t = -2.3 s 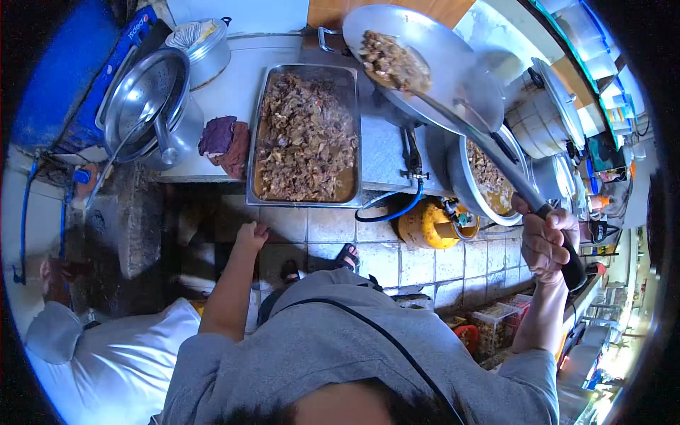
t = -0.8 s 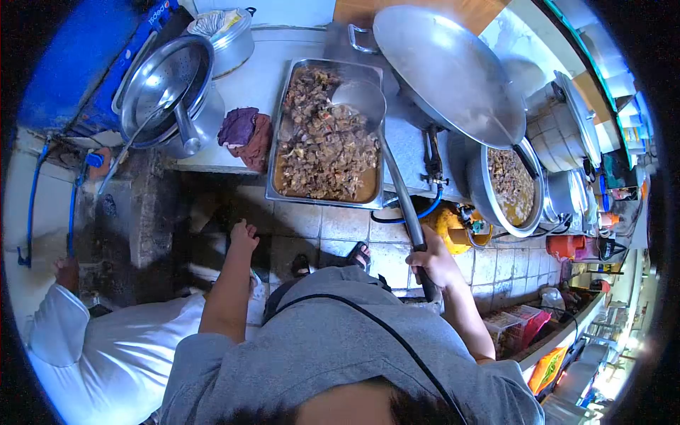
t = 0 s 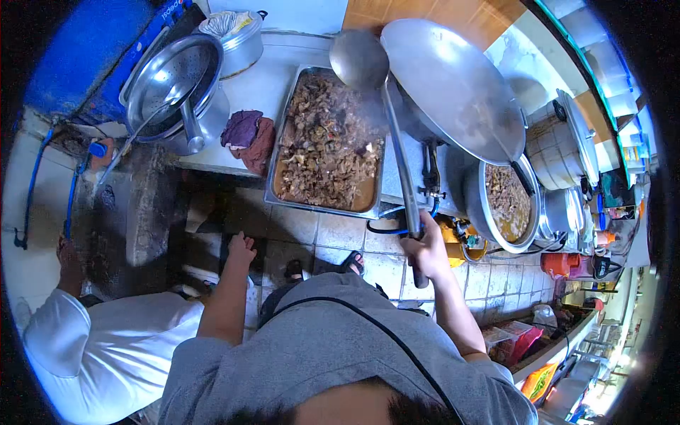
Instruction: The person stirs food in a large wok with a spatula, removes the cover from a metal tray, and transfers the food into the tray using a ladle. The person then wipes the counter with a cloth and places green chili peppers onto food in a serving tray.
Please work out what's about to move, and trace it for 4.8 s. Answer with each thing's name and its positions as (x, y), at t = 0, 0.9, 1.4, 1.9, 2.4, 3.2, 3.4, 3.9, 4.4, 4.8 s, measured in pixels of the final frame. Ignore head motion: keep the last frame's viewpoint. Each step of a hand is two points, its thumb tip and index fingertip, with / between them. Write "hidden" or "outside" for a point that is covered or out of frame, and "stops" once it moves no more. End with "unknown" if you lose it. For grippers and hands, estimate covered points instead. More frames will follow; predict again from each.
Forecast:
long metal ladle with dark handle: (393, 133) (470, 136) stops
left hand: (235, 234)/(240, 234) (238, 236)/(242, 237) (248, 279)/(246, 281) (275, 313)/(273, 314) (277, 322)/(274, 323) (273, 331)/(269, 330) (266, 325)/(262, 323) (248, 244)/(243, 238) (257, 147)/(257, 143) (253, 143)/(253, 140)
right hand: (409, 242)/(410, 223) (495, 174)/(482, 170) (424, 206)/(424, 200) (425, 200)/(425, 197) (419, 189)/(418, 184) (393, 138)/(403, 132) (387, 137)/(400, 131) (403, 195)/(407, 192) (437, 257)/(445, 249) (439, 270)/(447, 262)

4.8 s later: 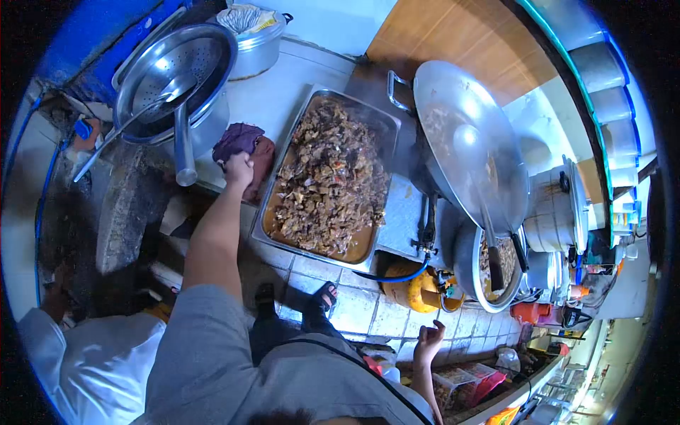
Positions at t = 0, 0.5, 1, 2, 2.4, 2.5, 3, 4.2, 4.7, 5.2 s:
reddish-brown cloth: (260, 165) (257, 163) (244, 159) (290, 306) (378, 285) (392, 269) (387, 252) (381, 239) (386, 266) (401, 224)
left hand: (248, 165)/(248, 161) (263, 184)/(269, 178) (236, 144)/(241, 139) (277, 300)/(277, 288) (305, 282)/(304, 271) (302, 281)/(300, 270) (297, 290)/(292, 279) (266, 299)/(261, 289) (276, 295)/(274, 284) (267, 304)/(263, 293)
right hand: (425, 331)/(434, 323) (421, 323)/(431, 315) (386, 302)/(392, 293) (294, 316)/(289, 290) (389, 284)/(392, 275) (397, 265)/(403, 251) (392, 249)/(387, 226) (389, 224)/(384, 215) (401, 263)/(393, 256) (404, 236)/(406, 221)

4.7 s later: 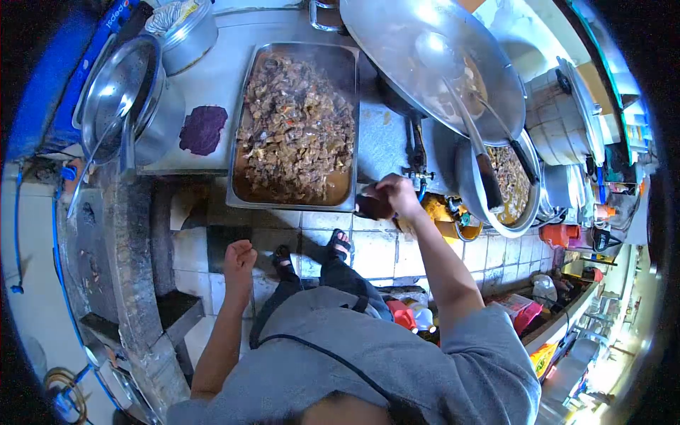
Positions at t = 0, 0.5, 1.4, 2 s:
reddish-brown cloth: (374, 202) (387, 154) stops
left hand: (253, 256)/(248, 245) (252, 267)/(246, 257) (244, 271)/(240, 264) (240, 285)/(237, 282)
right hand: (387, 194)/(377, 189) (390, 165)/(389, 149) (395, 168)/(389, 159) (406, 179)/(405, 177)

